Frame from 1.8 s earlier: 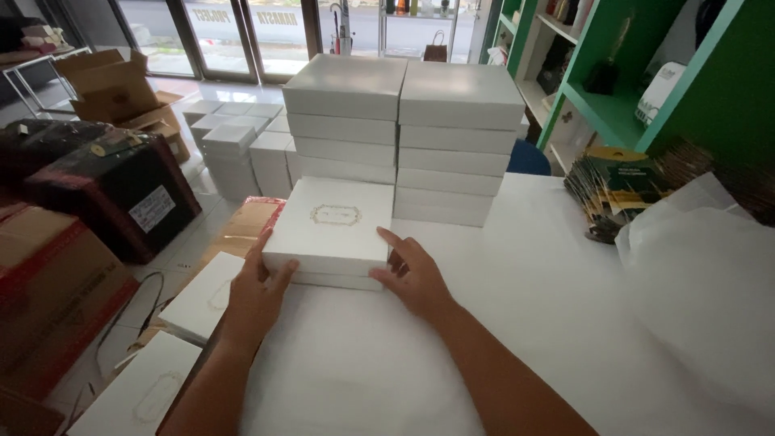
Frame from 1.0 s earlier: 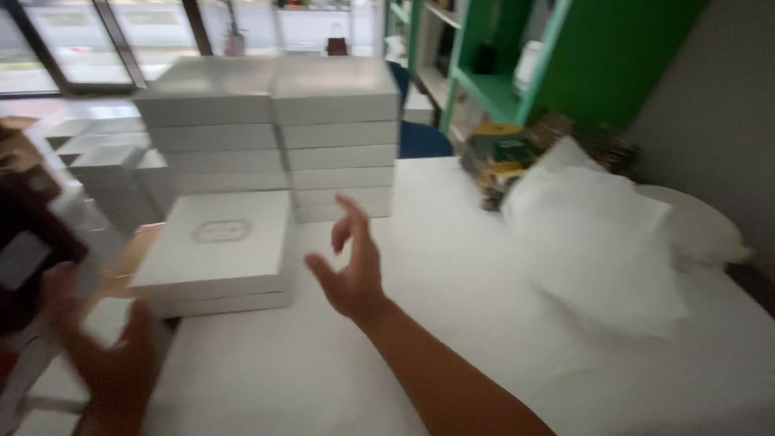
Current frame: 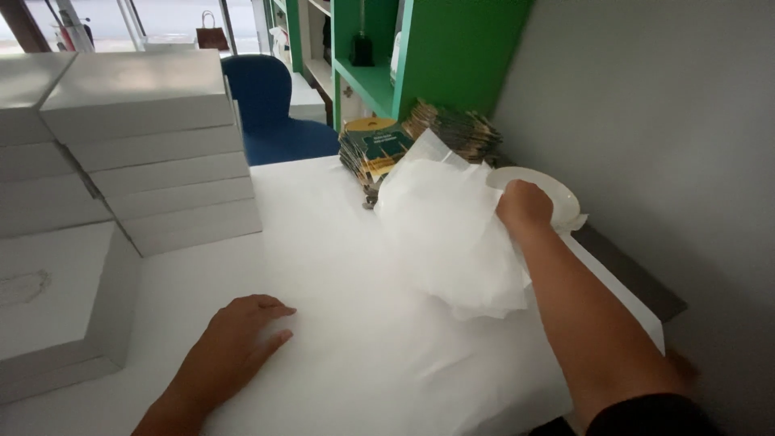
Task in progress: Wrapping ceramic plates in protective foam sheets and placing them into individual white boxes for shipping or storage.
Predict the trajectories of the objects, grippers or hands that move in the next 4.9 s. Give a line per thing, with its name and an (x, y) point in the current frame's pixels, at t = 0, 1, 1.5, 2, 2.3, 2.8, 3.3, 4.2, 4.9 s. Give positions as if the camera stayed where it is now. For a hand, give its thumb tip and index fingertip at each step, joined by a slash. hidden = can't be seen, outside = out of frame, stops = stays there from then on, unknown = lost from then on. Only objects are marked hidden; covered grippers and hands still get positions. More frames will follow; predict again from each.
white plate with yellow rim: (539, 197) (539, 197) (539, 197) (539, 197) (539, 197) (523, 203) (527, 213) (205, 321) outside
white plate with yellow rim: hidden hidden hidden hidden hidden hidden hidden (370, 268) (237, 427)
left hand: (285, 333)/(292, 314) (278, 330)/(290, 315) (278, 328)/(291, 313) (274, 325)/(286, 313) (278, 326)/(289, 310) (275, 327)/(288, 311) (268, 319)/(290, 311) (195, 296)/(254, 299) (186, 364)/(212, 360)
right hand: (506, 201)/(510, 210) (488, 209)/(502, 216) (522, 218)/(523, 223) (506, 215)/(525, 221) (520, 212)/(551, 214) (492, 211)/(507, 217) (526, 204)/(542, 199) (422, 325)/(392, 284) outside

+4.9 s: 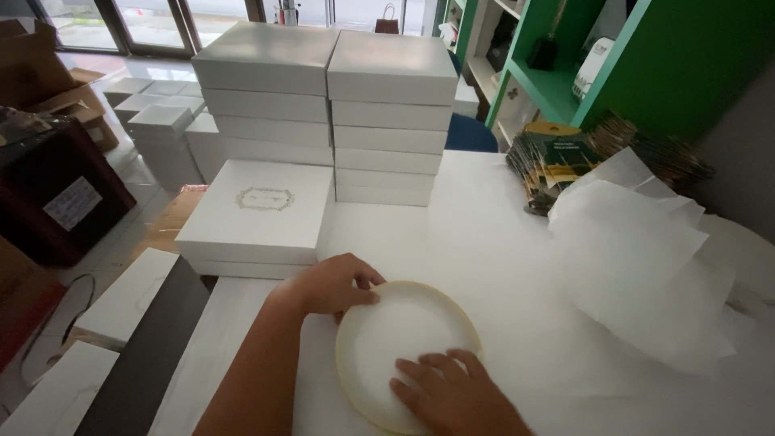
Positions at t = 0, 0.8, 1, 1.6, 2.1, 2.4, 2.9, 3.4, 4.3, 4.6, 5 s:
white plate with yellow rim: (409, 357) (413, 331) (413, 299) (454, 227) (455, 236) (455, 236) (455, 236) (455, 236) (455, 236) (465, 244) (484, 231)
thin white foam sheet: hidden hidden (409, 398) (409, 353) (417, 328) (424, 269) (444, 247) (429, 249) (411, 357) stops
left hand: (375, 296)/(387, 301) (397, 260)/(398, 262) (368, 216)/(387, 240) (388, 298)/(383, 284) (387, 267)/(390, 265) (389, 228)/(385, 227) (396, 229)/(394, 231) (345, 218)/(359, 209) (345, 320)/(348, 294) (344, 298)/(340, 291) (345, 312)/(341, 292)
right hand: (416, 401)/(400, 384) (425, 259)/(422, 269) (452, 248)/(446, 254) (509, 239)/(512, 236) (504, 230)/(518, 239) (464, 259)/(489, 233) (460, 254)/(507, 205) (515, 254)/(495, 231) (495, 358)/(507, 364) (504, 254)/(511, 257) (532, 254)/(535, 238)

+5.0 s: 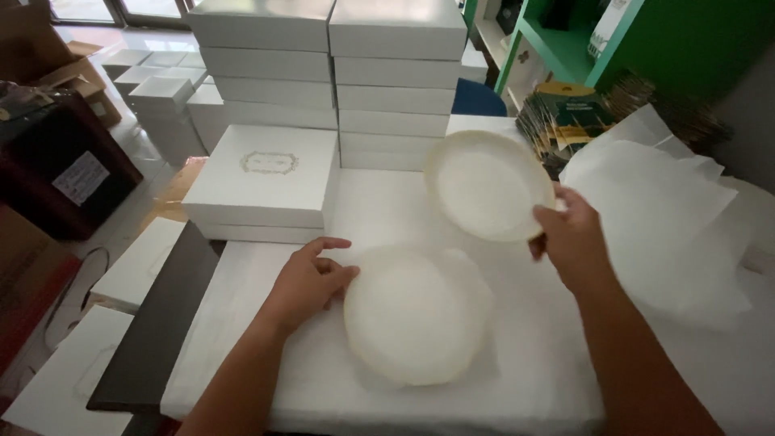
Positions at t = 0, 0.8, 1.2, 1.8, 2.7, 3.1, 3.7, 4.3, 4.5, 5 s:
white plate with yellow rim: (489, 185) (422, 305) (415, 312) (414, 316) (414, 311) (413, 309) (411, 314) (417, 310) stops
left hand: (351, 269)/(347, 251) (350, 269)/(350, 249) (348, 264)/(351, 245) (350, 292)/(337, 282) (355, 369)/(373, 377) (361, 379)/(378, 369) (372, 396)/(385, 375) (369, 382)/(380, 381) (374, 385)/(374, 392) (90, 286)/(103, 291)
right hand: (537, 211)/(541, 196) (487, 293)/(473, 275) (475, 279)/(479, 287) (463, 315)/(487, 306) (437, 364)/(431, 369) (442, 361)/(438, 367) (444, 380)/(436, 382) (442, 345)/(429, 317) (450, 348)/(435, 308) (538, 278)/(520, 248)

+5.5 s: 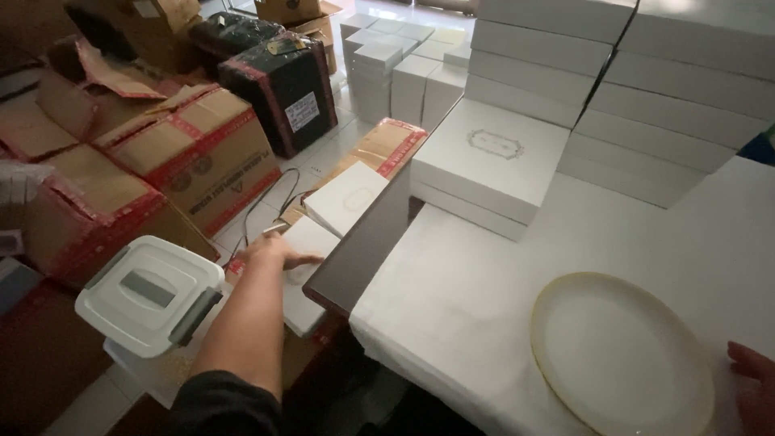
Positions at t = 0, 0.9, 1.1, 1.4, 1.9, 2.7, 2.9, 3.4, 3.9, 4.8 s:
white box with gold emblem: (303, 269) (325, 72) (657, 79) outside (696, 194) (726, 240) (721, 239) (729, 225) (698, 242) (697, 211)
left hand: (327, 258)/(268, 236) (276, 98)/(229, 119) (545, 121)/(506, 83) (743, 113)/(629, 113) (682, 190)/(634, 144) (717, 281)/(700, 190) (706, 278)/(697, 190) (679, 215)/(675, 201) (623, 189)/(613, 211) (605, 160)/(609, 180)
right hand: (733, 370)/(729, 346) outside (676, 304)/outside outside (746, 256)/outside (734, 282)/(763, 235) (736, 290)/(753, 249) (745, 275)/outside outside/(771, 246) outside

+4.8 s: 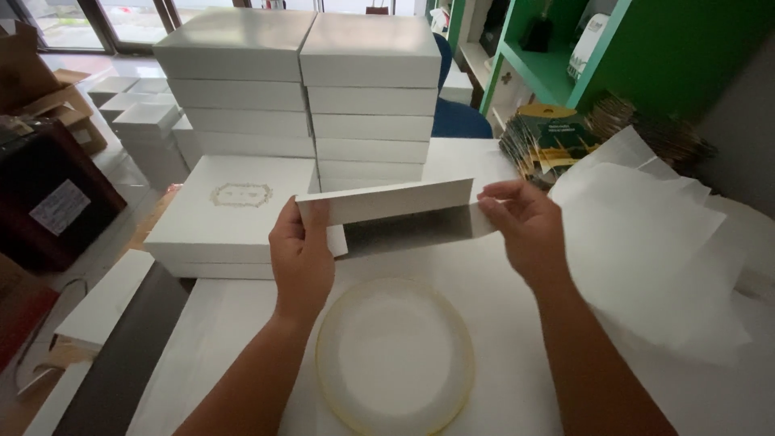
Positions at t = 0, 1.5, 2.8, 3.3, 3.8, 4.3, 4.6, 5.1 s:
white plate with yellow rim: (395, 357) (395, 357) (537, 369) (543, 338) hidden hidden hidden (418, 187)
white box with gold emblem: (394, 222) (416, 205) (447, 238) (458, 249) (525, 267) (521, 280) (462, 259) (421, 222)
left hand: (311, 204)/(332, 216) (347, 241)/(367, 203) (395, 281)/(405, 272) (439, 333)/(469, 307) (478, 394)/(513, 385) (458, 302)/(484, 306) (385, 269)/(375, 253) (391, 240)/(358, 205)
right hand: (488, 203)/(491, 190) (473, 326)/(477, 310) (612, 398)/(594, 383) (614, 370)/(592, 365) (584, 360)/(577, 341) outside/(755, 348) outside/(737, 255) (442, 234)/(481, 203)

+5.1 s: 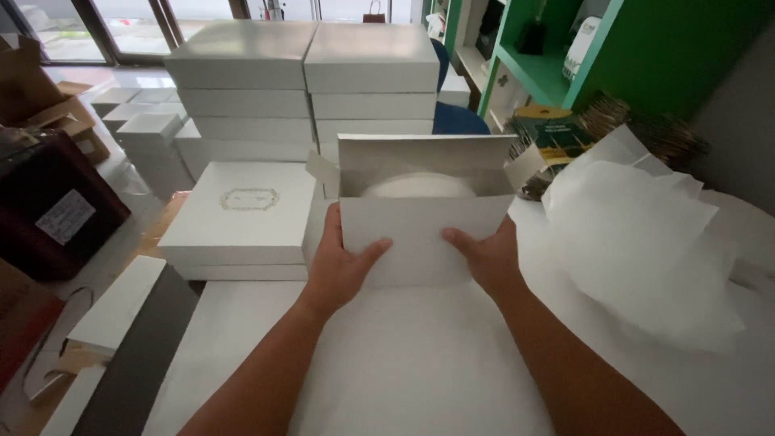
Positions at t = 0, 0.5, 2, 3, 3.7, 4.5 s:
white box with gold emblem: (421, 224) (424, 230) (409, 235) (430, 332) (249, 195) (229, 193)
left hand: (392, 241)/(360, 209) (390, 240)/(349, 192) (393, 236)/(381, 211) (412, 420)/(417, 384) (197, 257)/(197, 219) (176, 231)/(149, 209)
right hand: (442, 235)/(479, 204) (445, 231)/(517, 186) (434, 216)/(425, 208) (518, 336)/(481, 323) (299, 196)/(315, 198) (266, 246)/(284, 195)

